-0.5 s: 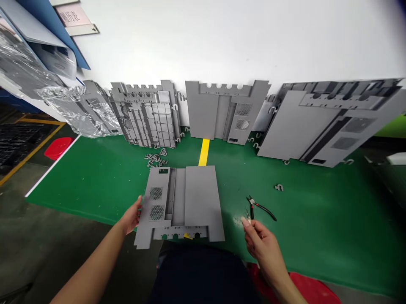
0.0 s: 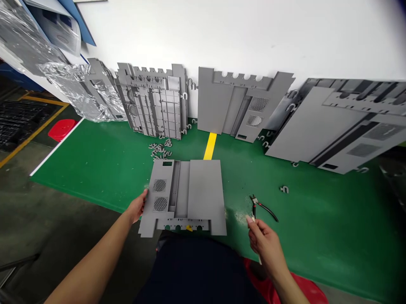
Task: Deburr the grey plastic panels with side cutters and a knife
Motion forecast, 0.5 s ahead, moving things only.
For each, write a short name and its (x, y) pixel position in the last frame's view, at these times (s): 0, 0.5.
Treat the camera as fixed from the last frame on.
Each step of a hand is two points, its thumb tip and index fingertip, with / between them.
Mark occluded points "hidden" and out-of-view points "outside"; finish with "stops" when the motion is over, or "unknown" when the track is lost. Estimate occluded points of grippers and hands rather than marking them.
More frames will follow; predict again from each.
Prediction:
right hand: (248, 219)/(252, 232) (256, 221)/(259, 234)

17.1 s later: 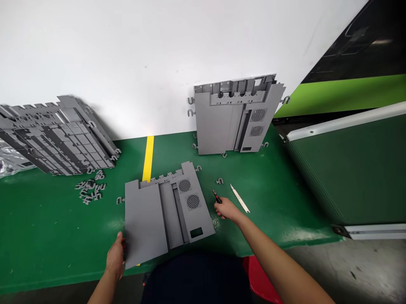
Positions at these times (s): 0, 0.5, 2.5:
side cutters with dark handles: (218, 198) (200, 179) (208, 181)
right hand: (211, 202)/(213, 205) (192, 178)/(199, 187) (202, 176)/(207, 184)

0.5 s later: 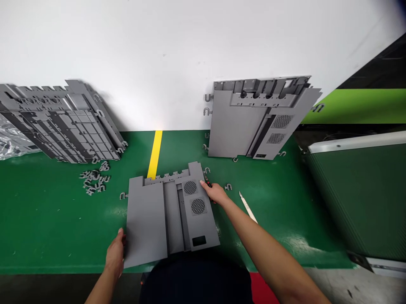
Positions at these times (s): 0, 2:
side cutters with dark handles: (209, 183) (218, 188)
right hand: (200, 181)/(207, 191) (213, 182)/(217, 191)

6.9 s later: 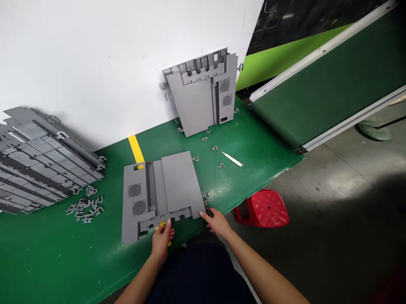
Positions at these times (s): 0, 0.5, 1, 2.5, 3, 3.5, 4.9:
side cutters with dark handles: (209, 211) (208, 206) (206, 204) hidden hidden (195, 167) (220, 183)
left hand: (170, 218)/(171, 226) (169, 218)/(172, 226) (168, 219)/(172, 227) (164, 218)/(170, 229) (163, 218)/(170, 229) (163, 219)/(170, 230) (169, 206)/(172, 211)
right hand: (202, 213)/(205, 215) (200, 207)/(204, 210) (202, 202)/(207, 209) unknown

